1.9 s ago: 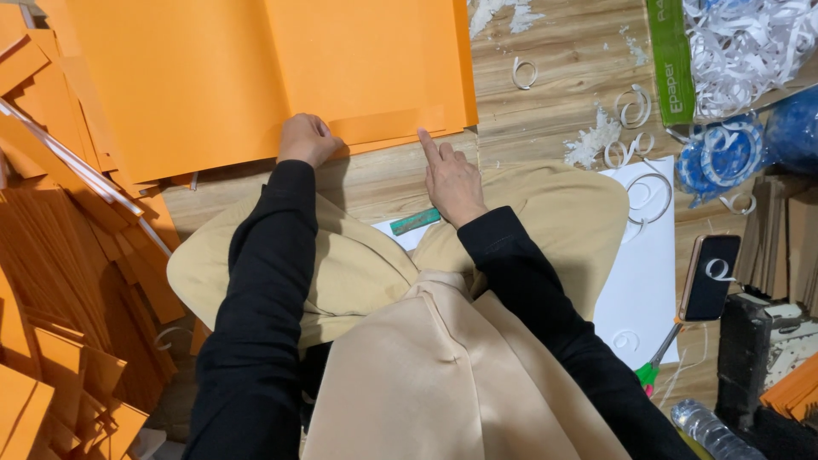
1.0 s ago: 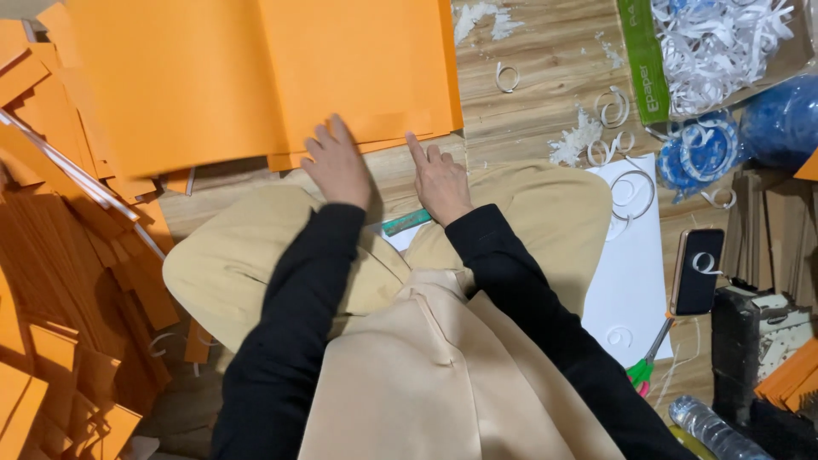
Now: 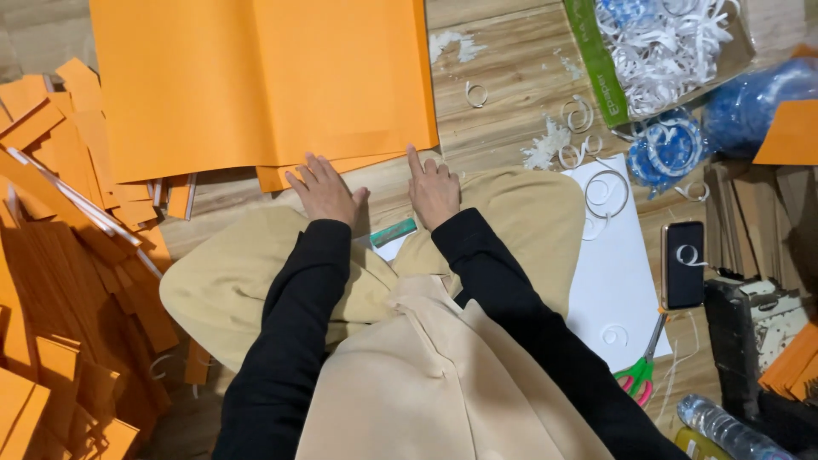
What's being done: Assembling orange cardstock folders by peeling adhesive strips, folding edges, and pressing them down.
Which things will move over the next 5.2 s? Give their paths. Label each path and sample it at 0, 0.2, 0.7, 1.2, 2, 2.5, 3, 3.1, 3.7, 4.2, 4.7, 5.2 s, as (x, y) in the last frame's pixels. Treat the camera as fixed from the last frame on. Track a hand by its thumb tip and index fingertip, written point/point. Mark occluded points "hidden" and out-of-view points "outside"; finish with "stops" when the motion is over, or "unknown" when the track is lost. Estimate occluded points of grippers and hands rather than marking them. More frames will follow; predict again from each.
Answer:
orange cardstock folder: (265, 74) (267, 81) (267, 90) (265, 82) (255, 97) (259, 68) (275, 69) (275, 70) (326, 62) (328, 72) (333, 69) (329, 62)
small green cutter: (392, 233) (392, 233) (388, 236) (377, 182) (414, 131) (390, 186) (368, 237) stops
left hand: (364, 190)/(322, 160) (361, 190)/(321, 159) (333, 166)/(327, 161) (325, 163)/(313, 156) (316, 157)/(306, 151) (307, 149)/(300, 153) (196, 152)/(186, 165) (184, 152)/(169, 167) (330, 166)/(323, 161) (357, 160)/(358, 139) (379, 121)/(373, 90) (412, 101)/(407, 62)
right hand: (414, 181)/(410, 146) (415, 169)/(413, 139) (389, 251)/(385, 226) (377, 191)/(374, 168) (409, 149)/(404, 131) (320, 208)/(310, 195) (445, 146)/(458, 114) (438, 153)/(445, 126) (418, 165)/(411, 136) (438, 136)/(424, 125) (428, 129)/(421, 116) (432, 110)/(419, 107)

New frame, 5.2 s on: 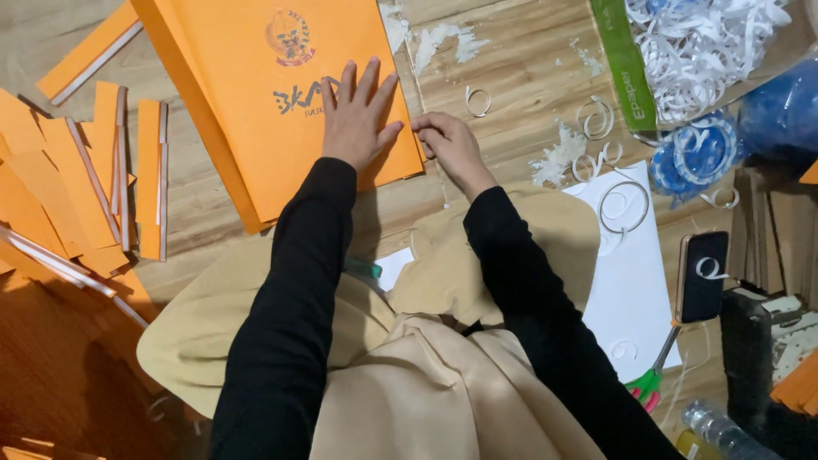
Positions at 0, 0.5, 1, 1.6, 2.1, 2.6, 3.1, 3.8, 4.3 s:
orange cardstock folder: (300, 83) (309, 89) (300, 90) (300, 97) (308, 109) (378, 159) (376, 203) (321, 167) (349, 119)
left hand: (402, 122)/(394, 74) (392, 109)/(363, 22) (396, 177)/(385, 134) (382, 207)/(381, 172) (372, 216)/(375, 221) (363, 273)/(353, 254) (303, 317)/(302, 303) (195, 269)/(185, 266) (255, 207)/(245, 205)
right hand: (426, 134)/(410, 130) (415, 163)/(431, 153) (421, 162)/(430, 163) (408, 180)/(415, 176) (406, 207)/(411, 194) (420, 211)/(420, 199) (404, 265)/(394, 246) (469, 198)/(472, 161) (468, 155)/(477, 152)

